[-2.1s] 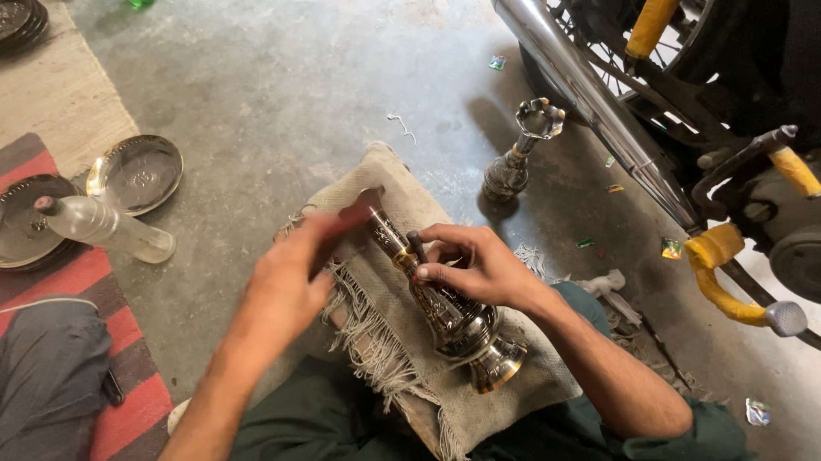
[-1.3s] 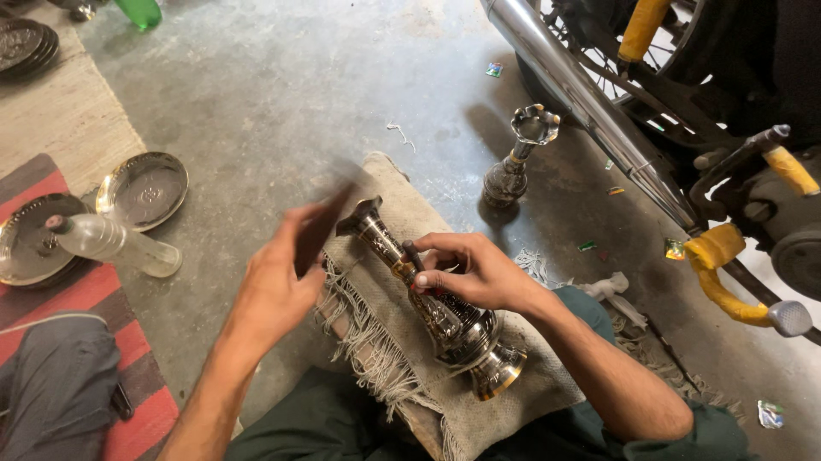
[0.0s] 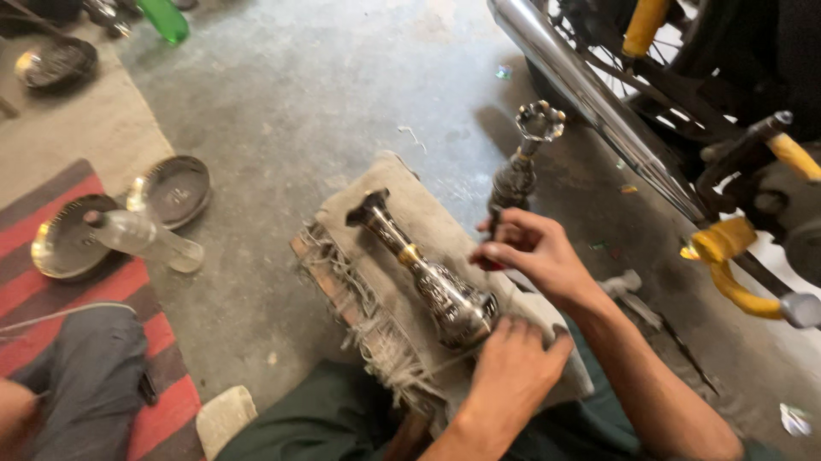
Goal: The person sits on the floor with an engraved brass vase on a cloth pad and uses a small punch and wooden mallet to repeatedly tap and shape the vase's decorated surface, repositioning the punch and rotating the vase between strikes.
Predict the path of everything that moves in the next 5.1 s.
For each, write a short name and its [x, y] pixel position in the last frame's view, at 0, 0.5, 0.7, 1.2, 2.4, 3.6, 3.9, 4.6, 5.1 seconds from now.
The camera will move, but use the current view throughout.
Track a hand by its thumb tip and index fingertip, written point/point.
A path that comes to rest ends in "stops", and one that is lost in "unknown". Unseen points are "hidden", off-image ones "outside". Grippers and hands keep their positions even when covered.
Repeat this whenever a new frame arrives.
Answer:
wooden mallet with red stripe: [410, 432] [410, 432] [410, 432] hidden [338, 290] [336, 285] [329, 283] [311, 330] [329, 285]
small dark metal punch: [493, 230] [506, 246] [478, 250] [428, 278] [418, 275] [419, 273] [419, 269] [431, 270] [423, 272]
left hand: [551, 354]/[558, 330] [548, 363]/[543, 351] [556, 357]/[548, 345] [441, 407]/[440, 388] [349, 333]/[336, 267] [348, 315]/[332, 252] [352, 311]/[325, 260] [363, 349]/[332, 303] [352, 323]/[335, 292]
right hand: [491, 251]/[486, 235] [505, 256]/[502, 243] [476, 261]/[477, 251] [438, 300]/[416, 276] [430, 300]/[409, 272] [433, 293]/[407, 267] [431, 290]/[409, 264] [437, 287]/[416, 267] [434, 294]/[412, 270]

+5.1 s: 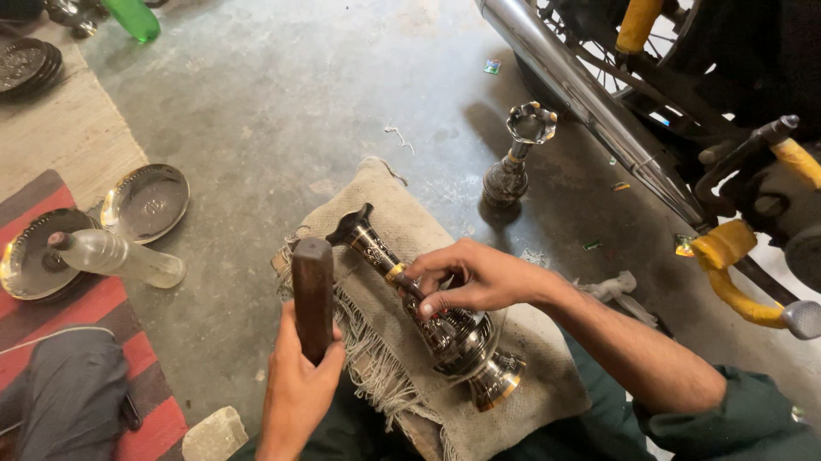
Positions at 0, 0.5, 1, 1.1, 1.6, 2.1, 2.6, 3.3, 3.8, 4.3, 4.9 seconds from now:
engraved black and brass vase: [432, 311] [432, 311] [432, 311] [432, 311] [432, 311] [432, 311] [432, 311] [432, 311] [415, 293] [435, 298] [435, 298]
wooden mallet with red stripe: [313, 305] [340, 291] [336, 291] [314, 277] [337, 294] [323, 289] [299, 324] [371, 386] [435, 440] stops
small dark metal punch: [412, 289] [409, 288] [407, 287] [407, 287] [409, 288] [405, 288] [427, 260] hidden hidden hidden hidden
left hand: [339, 344]/[320, 311] [339, 325]/[322, 257] [334, 318]/[326, 255] [333, 318]/[320, 254] [328, 324]/[324, 255] [328, 331]/[320, 265] [306, 360]/[290, 303] [425, 432]/[401, 388] [511, 342]/[511, 330] [523, 361]/[525, 351] [530, 359]/[529, 347]
right hand: [423, 313]/[400, 287] [424, 310]/[401, 285] [422, 309]/[406, 293] [423, 309]/[402, 288] [421, 305]/[397, 283] [419, 307]/[395, 285] [428, 266]/[407, 246] [442, 286]/[429, 275] [448, 270]/[438, 271] [452, 274]/[443, 255] [478, 259]/[453, 264]

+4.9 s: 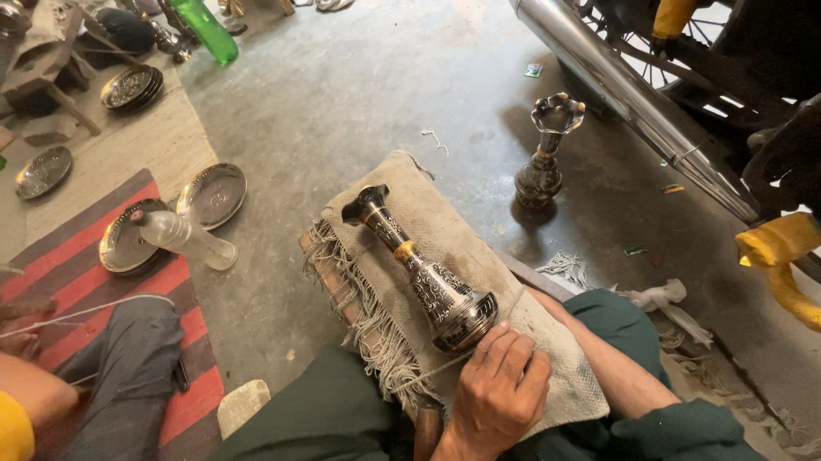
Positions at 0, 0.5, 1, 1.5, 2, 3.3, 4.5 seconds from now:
engraved black and brass vase: [432, 284] [434, 285] [433, 286] [432, 285] [460, 312] [463, 299] [468, 297]
small dark metal punch: hidden hidden hidden hidden hidden [576, 362] [479, 291]
left hand: [541, 365]/[540, 352] [538, 358]/[535, 355] [535, 358]/[533, 354] [536, 361]/[537, 349] [570, 410]/[563, 396] [388, 297]/[369, 274] [426, 433]/[420, 406]
right hand: [503, 266]/[478, 270] [497, 269]/[475, 273] [493, 275]/[469, 263] [489, 265]/[468, 256] [496, 261]/[471, 251] [553, 365]/[547, 346] [478, 321]/[467, 286]

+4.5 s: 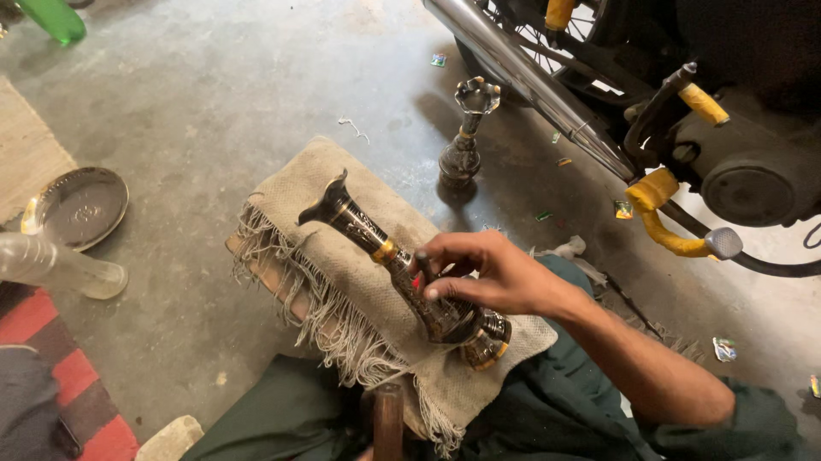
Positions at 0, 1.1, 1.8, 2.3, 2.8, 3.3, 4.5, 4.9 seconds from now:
wooden mallet with red stripe: [387, 429] [338, 291] [326, 273] [338, 269] [325, 268] [332, 277] [274, 363] [305, 337]
small dark metal punch: [425, 269] [415, 276] [408, 270] [413, 272] [407, 275] [410, 276] [422, 258] [400, 281]
left hand: [378, 424]/[367, 400] [328, 329]/[314, 251] [321, 319]/[309, 240] [317, 310]/[313, 236] [316, 319]/[309, 248] [306, 318]/[300, 250] [343, 353]/[308, 323] [342, 360]/[319, 339]
right hand: [428, 297]/[412, 266] [421, 299]/[410, 269] [418, 295]/[401, 263] [419, 296]/[406, 270] [419, 298]/[403, 271] [417, 299]/[402, 275] [431, 277]/[405, 252] [415, 302]/[388, 272]

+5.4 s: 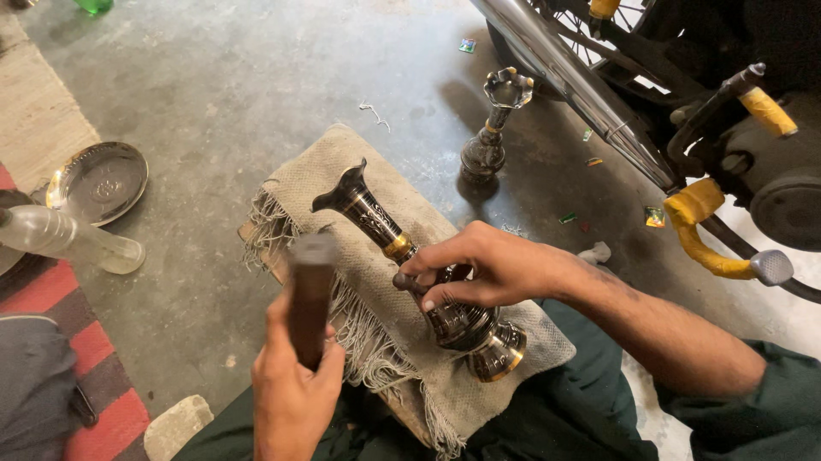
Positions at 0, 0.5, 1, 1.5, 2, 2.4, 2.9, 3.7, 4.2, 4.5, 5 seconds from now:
wooden mallet with red stripe: [309, 305] [335, 291] [296, 279] [278, 281] [300, 284] [334, 397] [349, 407] [349, 407] [343, 402] [322, 351] [346, 290]
small dark metal punch: [410, 284] [411, 277] [403, 270] [406, 264] [410, 256] [497, 218] [478, 218] [469, 259] [438, 276] stops
left hand: [336, 344]/[305, 282] [323, 328]/[306, 260] [316, 318]/[300, 249] [311, 305]/[279, 261] [298, 322]/[275, 256] [346, 413]/[325, 380] [533, 342]/[547, 312] [542, 402]/[547, 387] [354, 425]/[337, 396] [347, 377]/[325, 333] [341, 330]/[325, 245]
right hand: [429, 310]/[407, 280] [422, 302]/[409, 278] [420, 296]/[393, 267] [416, 289]/[392, 256] [420, 277]/[394, 246] [495, 225]/[486, 203] [479, 231]/[469, 207] [468, 284]/[455, 248] [443, 301]/[421, 269] [441, 299]/[423, 265] [441, 301]/[425, 273]

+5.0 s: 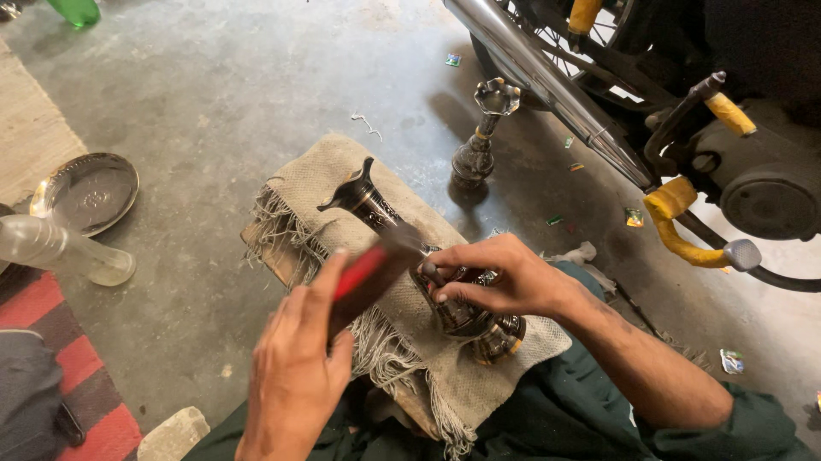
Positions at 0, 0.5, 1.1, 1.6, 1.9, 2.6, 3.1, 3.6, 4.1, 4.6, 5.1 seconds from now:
wooden mallet with red stripe: [357, 284] [358, 276] [356, 271] [352, 278] [352, 285] [307, 327] [324, 330] [347, 288] [359, 282] [339, 285] [321, 289]
small dark metal punch: [434, 277] [433, 275] [433, 272] [432, 274] [434, 276] [431, 267] [423, 281] [418, 282] [421, 280] [417, 279] [417, 272]
left hand: [346, 329]/[332, 246] [338, 316]/[341, 241] [343, 312]/[342, 238] [336, 312]/[338, 243] [333, 314]/[335, 246] [360, 342]/[330, 307] [336, 367]/[311, 323] [325, 329]/[323, 256] [327, 322]/[325, 249] [321, 316]/[315, 244] [319, 318]/[296, 271]
right hand: [442, 298]/[426, 271] [444, 296]/[429, 268] [443, 294]/[429, 270] [443, 298]/[425, 269] [442, 295]/[422, 265] [444, 288]/[418, 261] [439, 301]/[411, 272] [437, 300]/[412, 280] [436, 298]/[413, 277] [436, 298]/[411, 278] [435, 293]/[407, 266]

